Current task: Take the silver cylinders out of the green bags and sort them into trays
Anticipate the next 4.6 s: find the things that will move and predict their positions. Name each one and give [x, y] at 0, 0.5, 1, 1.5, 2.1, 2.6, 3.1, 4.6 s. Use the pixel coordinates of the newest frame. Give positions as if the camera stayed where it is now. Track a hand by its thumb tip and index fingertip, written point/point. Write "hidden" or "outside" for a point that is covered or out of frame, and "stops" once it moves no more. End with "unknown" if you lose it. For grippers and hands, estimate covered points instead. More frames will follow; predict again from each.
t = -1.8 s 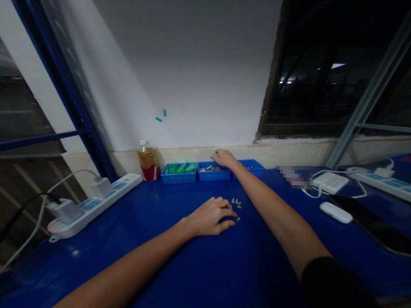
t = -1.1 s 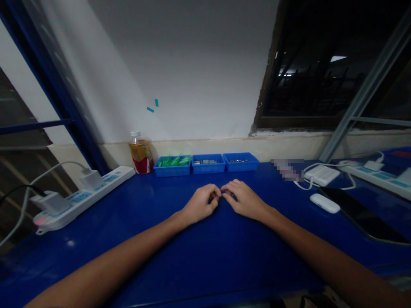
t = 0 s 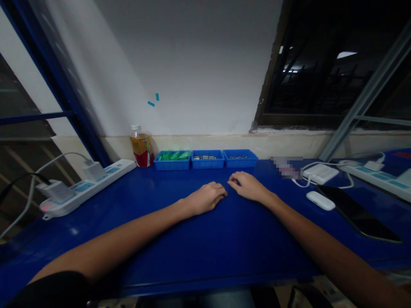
left hand: [224, 197]/[229, 200] [209, 196]/[212, 195] [211, 190]/[210, 190] [210, 194]/[210, 193] [210, 189]/[203, 189] [201, 191]/[204, 189] [205, 194]/[200, 191] [215, 184]/[214, 193]
right hand: [229, 182]/[230, 183] [215, 197]/[216, 198] [214, 189]/[212, 191] [228, 159]/[230, 161] [212, 191]/[205, 187] [227, 157]/[230, 160] [207, 198]/[200, 192] [218, 189]/[216, 188]

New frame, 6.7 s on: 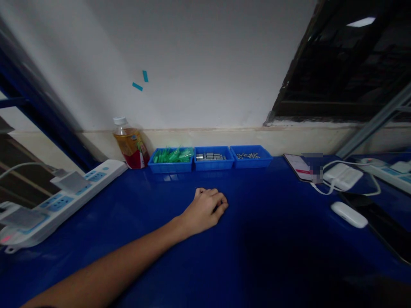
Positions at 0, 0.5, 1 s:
left hand: [227, 205]/[227, 208] [226, 206]/[227, 208] [223, 177]/[224, 167]

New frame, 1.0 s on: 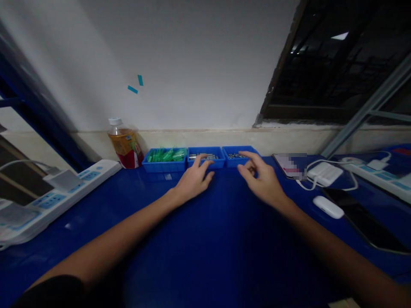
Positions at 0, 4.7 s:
pile of silver cylinders: [205, 157] [190, 213]
left hand: [214, 175]/[215, 165] [206, 196]/[206, 186]

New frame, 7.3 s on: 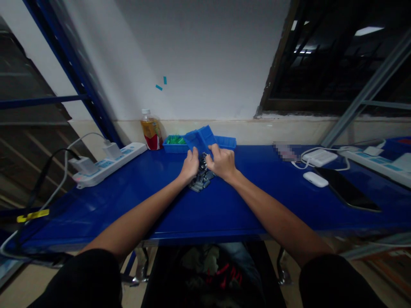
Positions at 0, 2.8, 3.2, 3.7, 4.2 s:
blue plastic tray: [200, 140] [254, 148] [248, 144] stops
pile of small silver screws: [203, 163] [203, 171] stops
right hand: [210, 154]/[209, 150] [229, 149]/[234, 142] [230, 148]/[231, 144] [228, 148]/[228, 144] [227, 147]/[227, 142]

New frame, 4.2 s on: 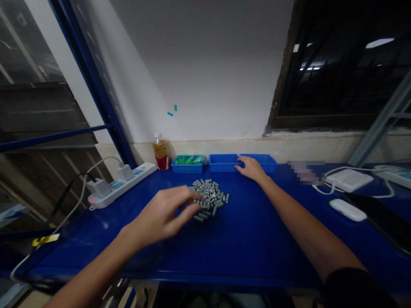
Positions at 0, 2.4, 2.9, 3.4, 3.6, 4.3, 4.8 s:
bunch of green plastic bags: [189, 160] hidden [197, 159] [192, 153] [194, 148] [203, 190] [202, 189]

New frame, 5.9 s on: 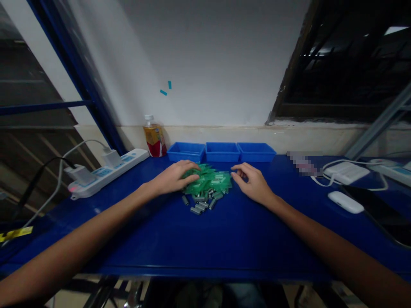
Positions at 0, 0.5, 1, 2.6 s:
bunch of green plastic bags: [205, 181] [204, 182] [208, 183] [214, 187]
left hand: [197, 175]/[200, 171] [202, 172]/[201, 164] [207, 174]/[204, 166] [201, 155]/[205, 147]
right hand: [233, 174]/[230, 171] [206, 178]/[206, 166] [216, 177]/[214, 167] [232, 155]/[236, 145]

